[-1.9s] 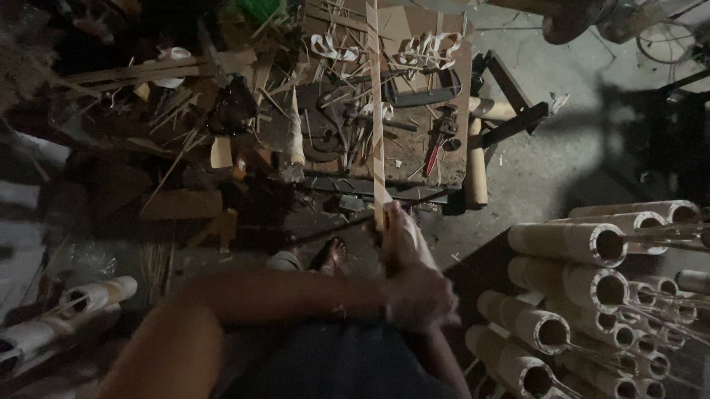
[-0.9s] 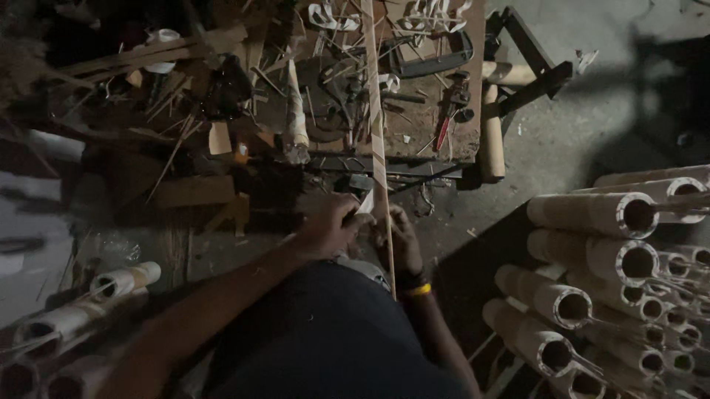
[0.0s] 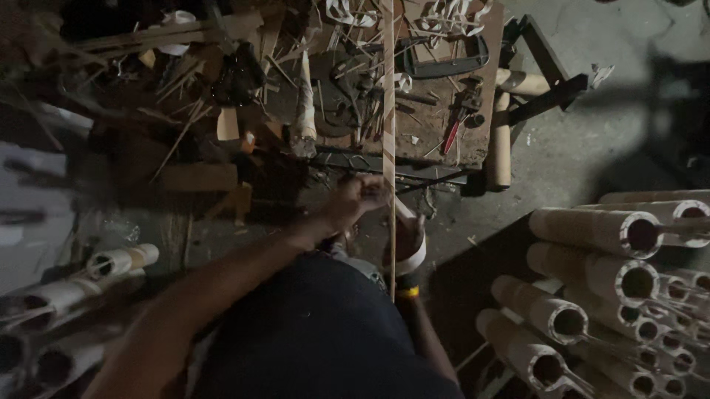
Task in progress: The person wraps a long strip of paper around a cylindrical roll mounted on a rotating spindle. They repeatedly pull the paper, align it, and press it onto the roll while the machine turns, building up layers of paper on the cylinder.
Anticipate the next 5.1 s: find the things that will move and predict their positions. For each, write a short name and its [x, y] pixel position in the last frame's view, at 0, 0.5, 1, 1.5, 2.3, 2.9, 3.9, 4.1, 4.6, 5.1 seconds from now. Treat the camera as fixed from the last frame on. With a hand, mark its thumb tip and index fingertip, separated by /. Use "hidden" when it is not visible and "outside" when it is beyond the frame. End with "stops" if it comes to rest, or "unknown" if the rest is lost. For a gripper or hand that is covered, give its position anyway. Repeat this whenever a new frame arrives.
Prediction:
long white paper strip: [412, 238] [422, 245] [387, 227] [363, 240] [382, 230] [402, 228] [389, 240] [375, 249] [397, 247] [371, 258]
left hand: [387, 199]/[387, 196] [389, 214]/[391, 214] [386, 224]/[392, 211] [382, 226]/[392, 214] [383, 228]/[389, 216] [392, 220]/[391, 222] [393, 236]/[391, 227] [388, 240]/[391, 229] stops
right hand: [416, 220]/[401, 205] [427, 246]/[422, 229] [355, 253]/[352, 237] [317, 284]/[299, 273] [402, 230]/[390, 207] [417, 231]/[412, 226] [360, 261]/[368, 253] [358, 271]/[365, 267] [408, 240]/[404, 223] [370, 303]/[360, 284]

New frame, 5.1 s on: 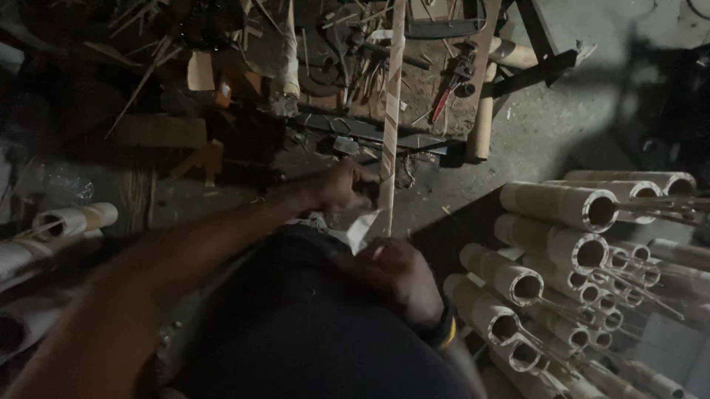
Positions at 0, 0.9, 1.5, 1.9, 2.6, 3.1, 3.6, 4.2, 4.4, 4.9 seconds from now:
long white paper strip: [362, 227] [386, 204] [387, 207] [389, 206] [381, 229] [387, 223] [398, 235] [381, 233] [371, 243] [380, 229]
left hand: [375, 210]/[385, 198] [376, 201]/[385, 181] [389, 203]/[388, 196] [391, 202]/[387, 197] [382, 224]/[388, 200] [390, 222]/[399, 208] [372, 213]/[377, 210] [384, 232]/[377, 230] [366, 234]/[368, 227] [374, 227]/[384, 220]
right hand: [363, 275]/[354, 255] [395, 206]/[378, 183] [408, 225]/[408, 218] [394, 246]/[394, 235] [408, 231]/[387, 242] [409, 224]/[379, 231] [400, 244]/[405, 239] [373, 259]/[370, 248] [384, 263]/[383, 256] [393, 234]/[371, 232]

